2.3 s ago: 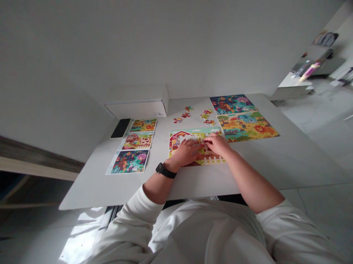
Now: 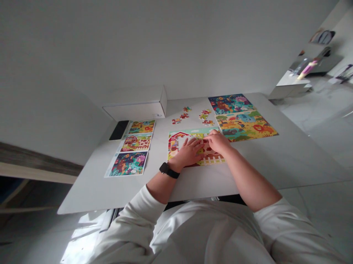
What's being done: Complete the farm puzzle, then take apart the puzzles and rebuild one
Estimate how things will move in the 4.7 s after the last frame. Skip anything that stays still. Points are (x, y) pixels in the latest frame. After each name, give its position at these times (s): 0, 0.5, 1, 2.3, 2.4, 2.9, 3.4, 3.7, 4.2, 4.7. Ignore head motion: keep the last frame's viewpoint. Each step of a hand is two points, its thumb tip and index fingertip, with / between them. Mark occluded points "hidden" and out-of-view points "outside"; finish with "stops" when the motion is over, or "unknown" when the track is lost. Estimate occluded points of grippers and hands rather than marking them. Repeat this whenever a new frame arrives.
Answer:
red and green barn puzzle piece: (206, 112) (206, 112) (206, 112) (206, 112) (206, 112) (206, 112) (206, 113) (206, 112) (208, 110) (191, 135)
left hand: (203, 155)/(205, 146) (203, 155)/(205, 146) (203, 155)/(204, 149) (166, 127)/(165, 129) (165, 127)/(164, 129) (162, 128)/(162, 129) (160, 127)/(161, 128) (162, 128)/(163, 128) (167, 127)/(168, 128) (187, 136)/(183, 133)
right hand: (209, 139)/(202, 140) (207, 140)/(203, 138) (211, 137)/(207, 136) (218, 127)/(215, 127) (219, 123)/(216, 123) (210, 113)/(207, 111) (210, 115)/(208, 113) (209, 116)/(208, 112) (208, 113)/(211, 111) (194, 137)/(194, 132)

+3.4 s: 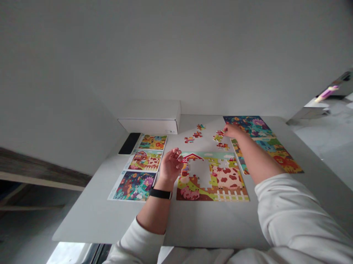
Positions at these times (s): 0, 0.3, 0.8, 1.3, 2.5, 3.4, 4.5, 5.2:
red and green barn puzzle piece: (221, 133) (221, 133) (227, 135) (210, 166) (190, 158) (191, 161) stops
left hand: (175, 150)/(176, 150) (177, 151)/(178, 151) (183, 152)/(183, 151) (204, 166)/(199, 159) (187, 156)/(182, 150) (183, 159)/(184, 156) (186, 164)/(192, 156) (187, 163)/(191, 156)
right hand: (224, 135)/(222, 132) (224, 136)/(223, 131) (225, 137)/(228, 135) (210, 165)/(210, 158) (213, 158)/(211, 151) (198, 165)/(195, 161) stops

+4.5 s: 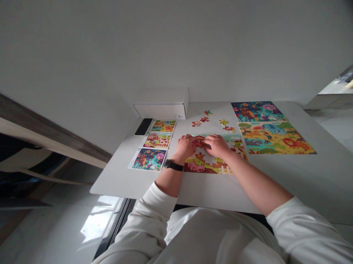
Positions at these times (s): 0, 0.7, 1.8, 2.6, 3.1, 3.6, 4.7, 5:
left hand: (193, 144)/(198, 138) (194, 143)/(198, 138) (194, 143)/(199, 138) (197, 145)/(200, 138) (199, 145)/(200, 139) (201, 148)/(199, 139) stops

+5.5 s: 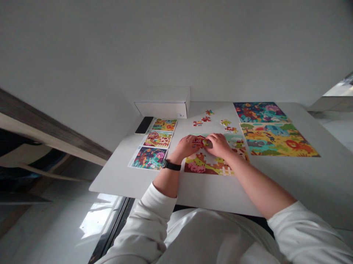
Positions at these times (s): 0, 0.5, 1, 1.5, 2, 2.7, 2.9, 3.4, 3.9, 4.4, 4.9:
red and green barn puzzle piece: (202, 142) (202, 141) (216, 141) (214, 143) (214, 144) (215, 143) (215, 142) (215, 141) (213, 143) stops
left hand: (197, 147)/(198, 139) (193, 146)/(196, 140) (199, 146)/(202, 140) (207, 153)/(214, 146) (207, 154)/(213, 147) (205, 154)/(211, 147) (205, 153)/(211, 147) (205, 154)/(211, 147) (186, 130)/(187, 129) (185, 127)/(185, 127) (184, 126)/(184, 126)
right hand: (206, 146)/(205, 140) (207, 145)/(204, 138) (216, 144)/(215, 137) (216, 144)/(214, 141) (216, 146)/(213, 142) (221, 143)/(214, 143) (221, 142)/(214, 143) (220, 142)/(215, 141) (219, 141)/(215, 136) (230, 126)/(230, 123) (223, 126)/(223, 123)

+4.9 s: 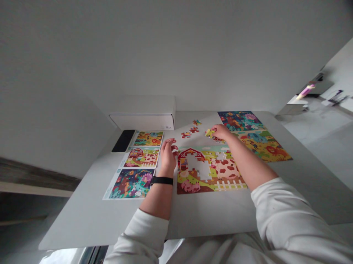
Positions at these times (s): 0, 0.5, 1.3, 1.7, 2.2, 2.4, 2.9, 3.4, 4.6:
yellow-green puzzle piece: (210, 133) (221, 148) (209, 158) (215, 160) (225, 156) (224, 156) (226, 155) (227, 156) (230, 156)
left hand: (173, 141)/(173, 141) (192, 146)/(189, 145) (208, 161)/(202, 154) (210, 161)/(204, 154) (207, 163)/(209, 160) (207, 163)/(210, 160) (207, 163)/(209, 160) (207, 163)/(210, 160) (188, 172)/(187, 152)
right hand: (212, 136)/(210, 133) (220, 147)/(218, 139) (220, 153)/(218, 146) (217, 160)/(212, 156) (224, 157)/(218, 154) (224, 157)/(217, 154) (228, 155)/(219, 154) (229, 155)/(221, 156) (224, 155)/(222, 155)

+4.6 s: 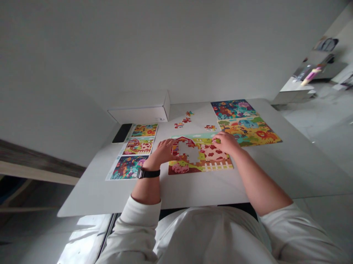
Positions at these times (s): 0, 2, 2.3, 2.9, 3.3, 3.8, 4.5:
red, white and yellow puzzle piece: (210, 127) (210, 127) (210, 127) (210, 127) (208, 127) (199, 139) (192, 143)
left hand: (180, 158)/(179, 140) (166, 132)/(173, 134) (155, 130)/(170, 134) (157, 127)/(171, 132) (162, 127)/(172, 133) (176, 134)/(175, 134) (189, 147)/(186, 142)
right hand: (213, 142)/(212, 142) (216, 136)/(214, 134) (217, 132)/(215, 129) (214, 131)/(212, 127) (211, 126)/(211, 121) (202, 139)/(203, 133) (199, 143)/(198, 138)

